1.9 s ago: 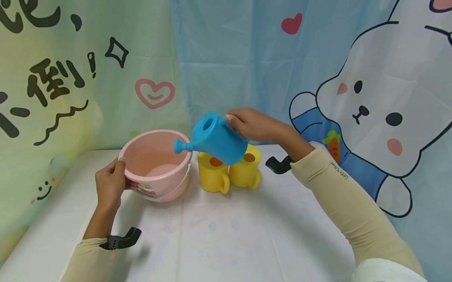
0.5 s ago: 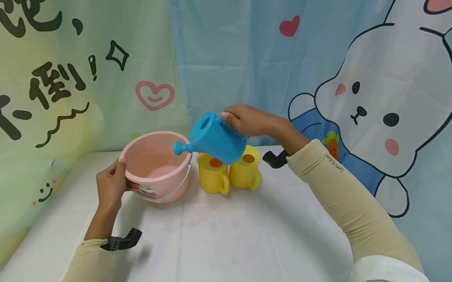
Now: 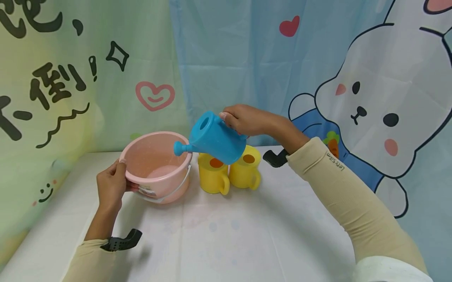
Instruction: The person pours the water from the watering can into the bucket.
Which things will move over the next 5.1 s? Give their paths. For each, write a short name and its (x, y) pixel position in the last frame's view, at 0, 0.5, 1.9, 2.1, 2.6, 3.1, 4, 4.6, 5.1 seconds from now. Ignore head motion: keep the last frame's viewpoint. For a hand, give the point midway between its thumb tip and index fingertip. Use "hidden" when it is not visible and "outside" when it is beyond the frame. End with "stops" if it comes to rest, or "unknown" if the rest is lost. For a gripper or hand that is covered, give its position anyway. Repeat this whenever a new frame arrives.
right hand: (232, 123) (231, 123) (228, 121) (227, 121) (225, 120) (224, 120) (222, 118) (221, 119) (217, 118)

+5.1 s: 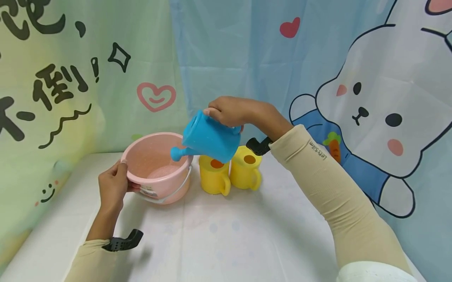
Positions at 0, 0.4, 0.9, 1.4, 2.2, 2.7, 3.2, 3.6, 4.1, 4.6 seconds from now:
right hand: (217, 119) (212, 119) (211, 118) (211, 119) (210, 118) (208, 118) (208, 117) stops

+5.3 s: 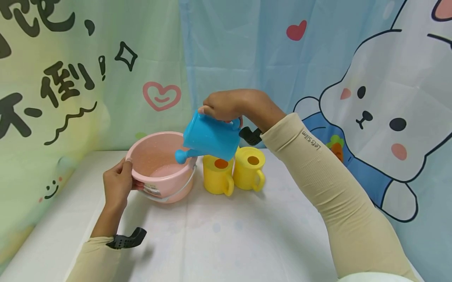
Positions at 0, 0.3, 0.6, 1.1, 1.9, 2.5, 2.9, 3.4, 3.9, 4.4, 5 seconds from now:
right hand: (209, 116) (209, 116) (210, 117) (207, 116) (204, 115) (203, 114) (202, 114) (202, 117) (210, 119) (222, 128) (241, 126)

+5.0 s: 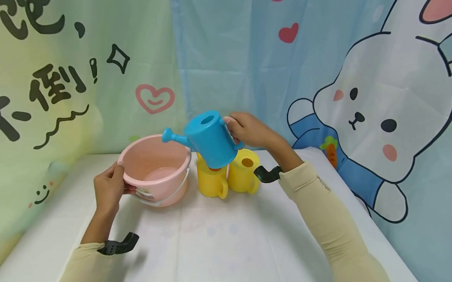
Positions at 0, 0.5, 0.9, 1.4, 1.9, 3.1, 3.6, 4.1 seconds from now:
blue watering can: (211, 139) (221, 132) (242, 120) (257, 122) (269, 129) (277, 159) (274, 162) (274, 165)
right hand: (234, 128) (249, 129) (268, 123) (282, 128) (292, 134) (295, 159) (292, 161) (291, 169)

